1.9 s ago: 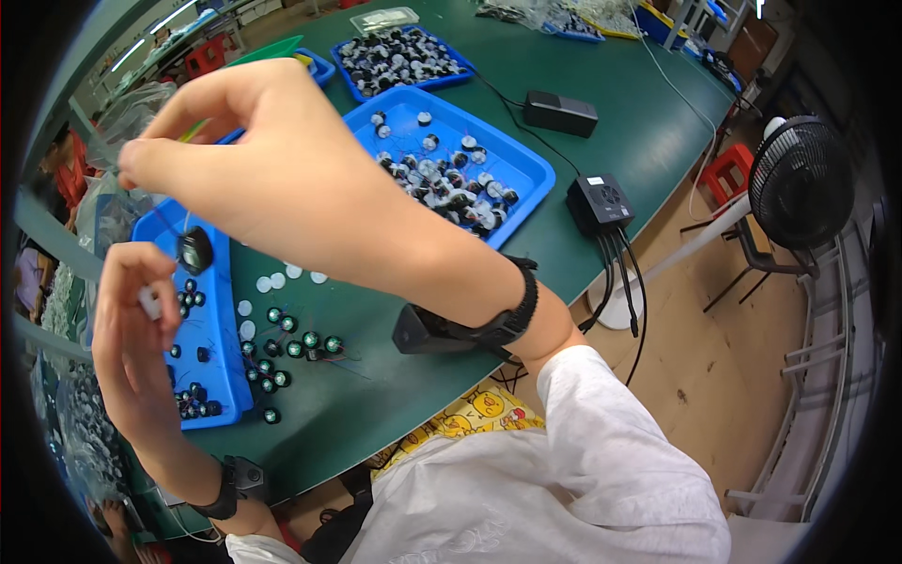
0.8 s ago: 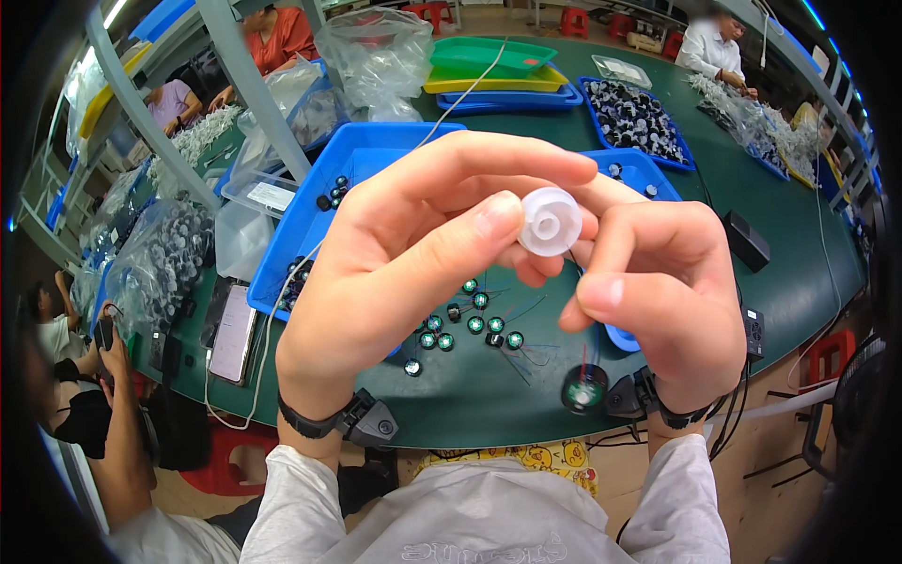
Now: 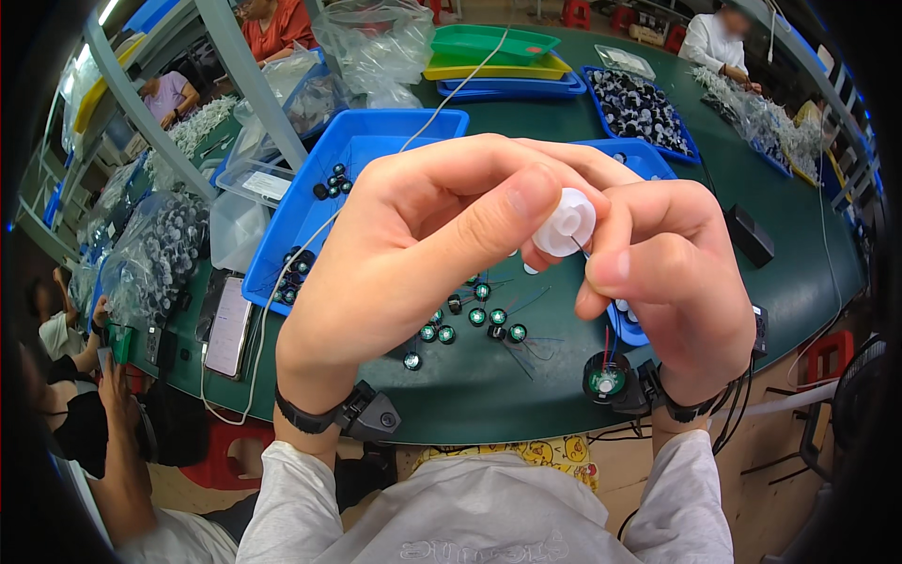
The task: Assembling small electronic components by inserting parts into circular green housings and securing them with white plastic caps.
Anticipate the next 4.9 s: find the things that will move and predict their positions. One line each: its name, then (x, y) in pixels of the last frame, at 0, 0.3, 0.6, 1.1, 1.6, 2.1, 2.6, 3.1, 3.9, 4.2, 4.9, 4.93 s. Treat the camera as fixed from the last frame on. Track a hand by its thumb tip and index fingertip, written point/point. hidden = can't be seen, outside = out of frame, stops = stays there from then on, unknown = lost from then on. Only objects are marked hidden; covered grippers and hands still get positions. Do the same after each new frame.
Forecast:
black round housing with green circuit board and wires: (606, 378) (614, 375) (626, 378) (613, 374) (646, 363) (645, 341) (640, 341) (641, 343) (604, 367) (610, 369) (594, 361) (593, 360)
white plastic cap: (565, 221) (569, 225) (575, 232) (587, 234) (594, 256) (589, 248) (599, 243) (593, 244) (579, 242) (580, 242) (576, 236) (574, 236)
left hand: (531, 155)/(578, 201) (531, 161)/(586, 206) (539, 168)/(584, 203) (573, 224)/(606, 214) (594, 227)/(604, 226) (598, 221)/(603, 227) (595, 214)/(602, 218) (593, 210)/(597, 223) (564, 183)/(600, 225) (568, 192)/(602, 222) (557, 179)/(583, 204) (556, 178)/(582, 205)
right hand: (632, 276)/(602, 308) (632, 267)/(603, 304) (638, 261)/(618, 306) (638, 260)/(619, 299) (689, 243)/(628, 215) (688, 228)/(628, 196) (681, 222)/(616, 190) (684, 231)/(616, 194) (629, 270)/(611, 294) (644, 277)/(621, 302) (621, 273)/(612, 290) (619, 274)/(612, 290)

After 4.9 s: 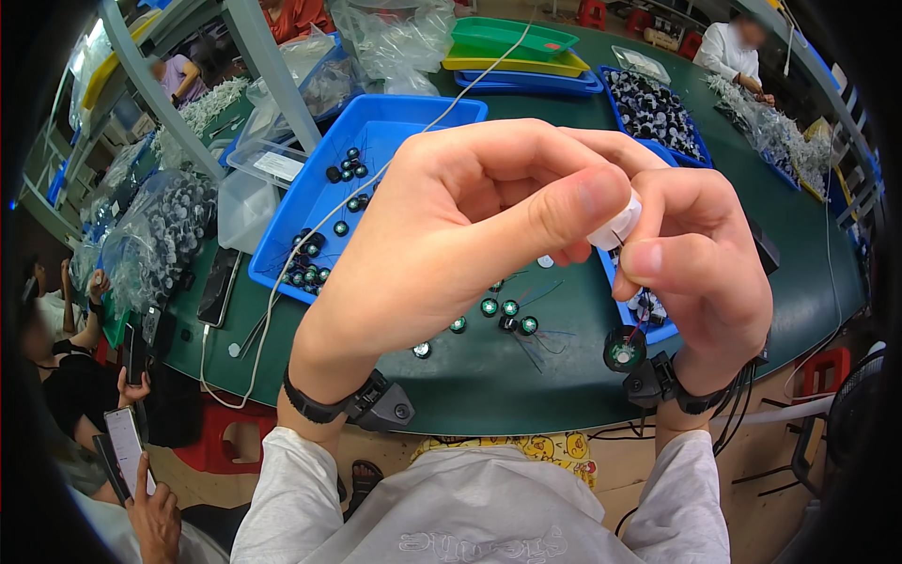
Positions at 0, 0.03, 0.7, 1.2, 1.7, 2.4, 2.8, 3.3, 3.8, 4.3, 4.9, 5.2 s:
black round housing with green circuit board and wires: (624, 348) (623, 348) (645, 352) (642, 349) (592, 324) (576, 295) (578, 301) (581, 316) (571, 286) (567, 259) (601, 286) (610, 279)
white plastic cap: (616, 224) (614, 224) (618, 238) (611, 246) (604, 216) (595, 189) (595, 189) (603, 199) (594, 179) (560, 148) (577, 164) (579, 177)
left hand: (609, 166)/(618, 196) (608, 165)/(617, 196) (616, 194)/(627, 209) (622, 210)/(623, 206) (594, 188)/(596, 185) (580, 174)/(586, 171) (580, 174)/(581, 169) (584, 201)/(591, 178) (582, 192)/(583, 172) (530, 104)/(558, 127) (553, 126)/(570, 142) (575, 135)/(546, 100)
right hand: (655, 263)/(641, 281) (653, 263)/(641, 281) (660, 255)/(645, 275) (654, 261)/(634, 281) (612, 256)/(609, 264) (607, 240)/(588, 239) (603, 247)/(599, 250) (599, 262)/(600, 256) (603, 228)/(589, 230) (588, 237)/(570, 229) (599, 235)/(588, 242) (604, 221)/(589, 235)

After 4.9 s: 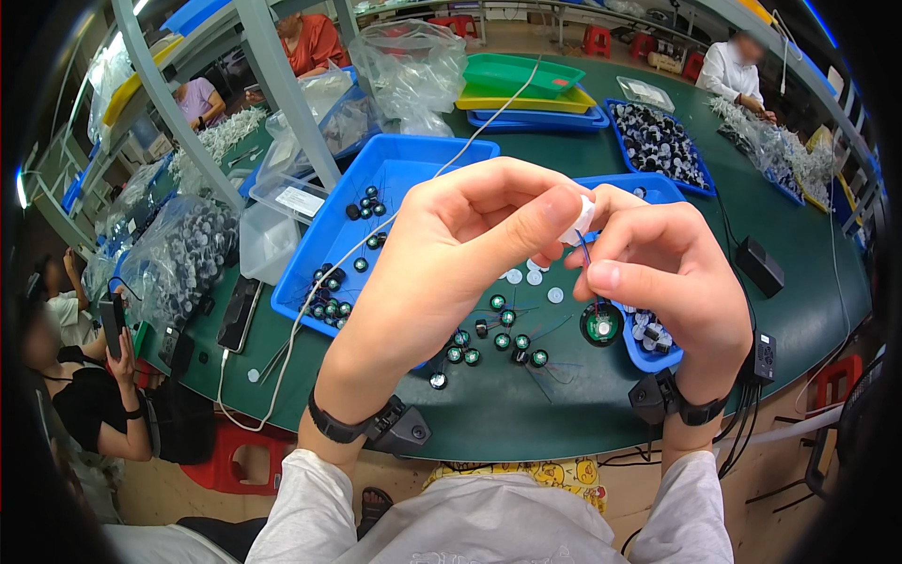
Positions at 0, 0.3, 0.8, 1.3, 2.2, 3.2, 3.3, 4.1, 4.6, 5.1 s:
black round housing with green circuit board and wires: (600, 323) (608, 317) (605, 311) (586, 294) (584, 293) (581, 238) (581, 238) (581, 240) (590, 210) (574, 203)
white plastic cap: (579, 219) (582, 229) (582, 232) (583, 219) (583, 226) (543, 187) (544, 187) (570, 205) (584, 186) (594, 198)
left hand: (558, 189)/(574, 196) (576, 198)/(554, 155) (574, 204)/(545, 154) (569, 203)/(536, 140) (579, 230)/(535, 147) (534, 178)/(496, 122) (535, 178)/(496, 122) (569, 211)/(515, 138) (512, 166)/(522, 140) (564, 197)/(546, 160)
right hand: (598, 279)/(589, 285) (603, 267)/(590, 279) (600, 257)/(592, 272) (593, 250)/(578, 261) (589, 262)/(576, 259) (598, 265)/(588, 211) (598, 265)/(588, 211) (594, 263)/(589, 210) (599, 239)/(603, 184) (602, 237)/(598, 156)

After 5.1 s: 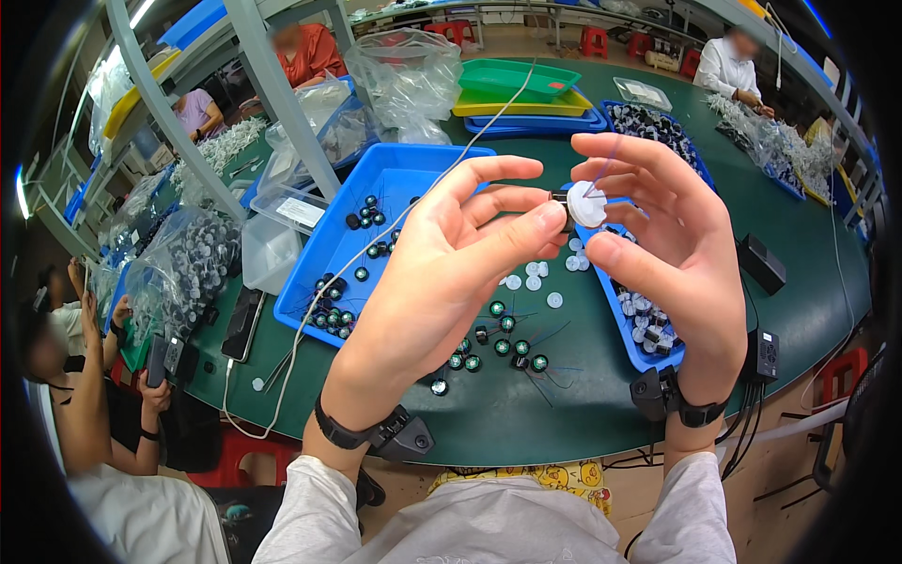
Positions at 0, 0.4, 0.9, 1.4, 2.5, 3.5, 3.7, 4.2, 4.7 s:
black round housing with green circuit board and wires: (567, 210) (570, 211) (573, 217) (568, 207) (589, 257) (596, 272) (600, 279) (604, 278) (547, 231)
white plastic cap: (586, 204) (591, 207) (594, 215) (583, 225) (587, 279) (594, 293) (598, 298) (603, 296) (573, 227)
left hand: (555, 205)/(539, 167) (553, 214)/(564, 181) (548, 221)/(567, 189) (568, 239)/(576, 166) (560, 286)/(590, 229) (582, 303)/(583, 245) (582, 301)/(580, 254) (576, 307)/(574, 245) (577, 285)/(548, 176)
right hand: (595, 244)/(589, 162) (597, 240)/(589, 175) (592, 260)/(588, 181) (603, 274)/(589, 196) (601, 344)/(544, 172) (568, 362)/(553, 185) (572, 373)/(558, 196) (599, 356)/(565, 187) (680, 184)/(633, 122)

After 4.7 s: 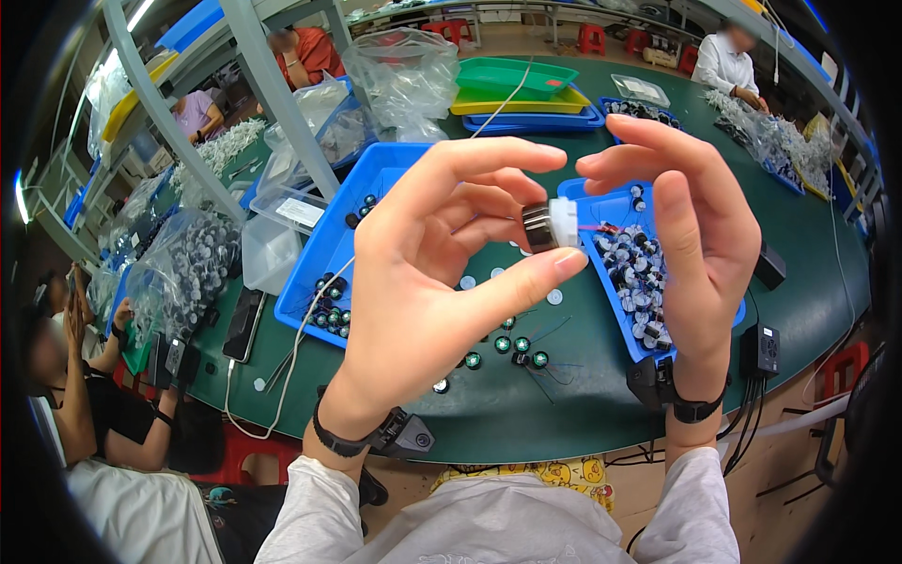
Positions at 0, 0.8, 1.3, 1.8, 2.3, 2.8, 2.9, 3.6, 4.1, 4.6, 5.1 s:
black round housing with green circuit board and wires: (538, 227) (561, 249) (588, 248) (590, 253) (575, 257) (588, 234) (590, 233) (571, 169) (614, 197) (626, 194) (625, 213)
white plastic cap: (564, 223) (565, 225) (591, 220) (590, 228) (594, 222) (598, 217) (598, 217) (585, 170) (628, 207) (639, 203) (635, 222)
left hand: (569, 279)/(538, 173) (584, 288)/(535, 173) (554, 237)/(546, 172) (571, 263)/(530, 172) (567, 268)/(486, 199) (563, 206)/(582, 225) (572, 206)/(597, 235) (567, 192)/(584, 177) (589, 250)/(597, 224) (584, 267)/(591, 242) (583, 277)/(593, 247)
right hand: (668, 178)/(621, 118) (565, 271)/(600, 198) (568, 276)/(619, 198) (581, 252)/(586, 188) (579, 252)/(574, 202) (582, 241)/(578, 182) (587, 225)/(609, 153) (640, 185)/(619, 132) (655, 199)/(602, 149) (677, 191)/(637, 150) (670, 208)/(623, 159)

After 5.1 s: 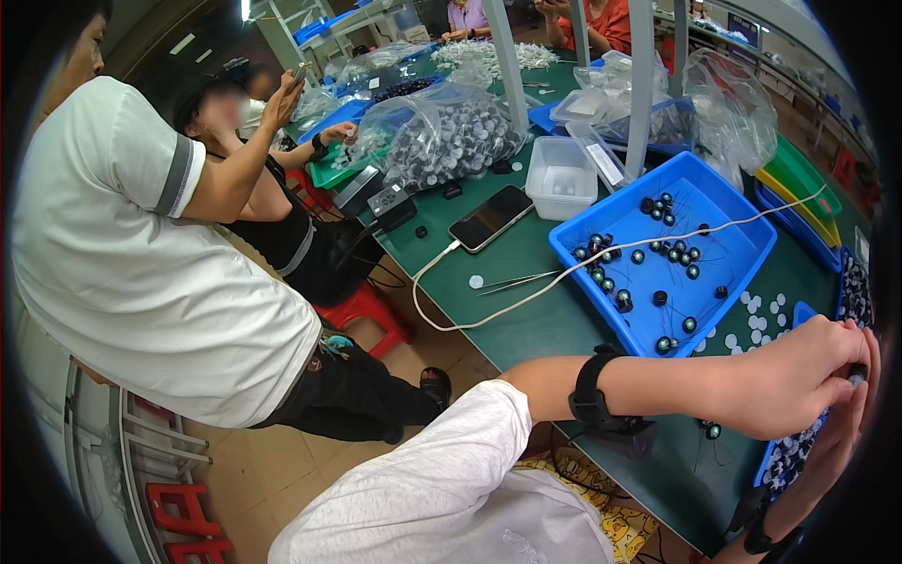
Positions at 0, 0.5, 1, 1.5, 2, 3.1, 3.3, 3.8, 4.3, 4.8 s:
white plastic cap: (857, 381) (858, 380) hidden hidden (860, 375) (856, 354) (862, 354) (858, 355) hidden hidden
left hand: (836, 394)/(847, 379) (829, 397)/(826, 383) (833, 401)/(836, 390) (839, 396)/(850, 375) (839, 395)/(839, 379) (867, 310)/(846, 368) (859, 339)/(857, 346) (837, 392)/(856, 328) (797, 490)/(820, 462) unknown

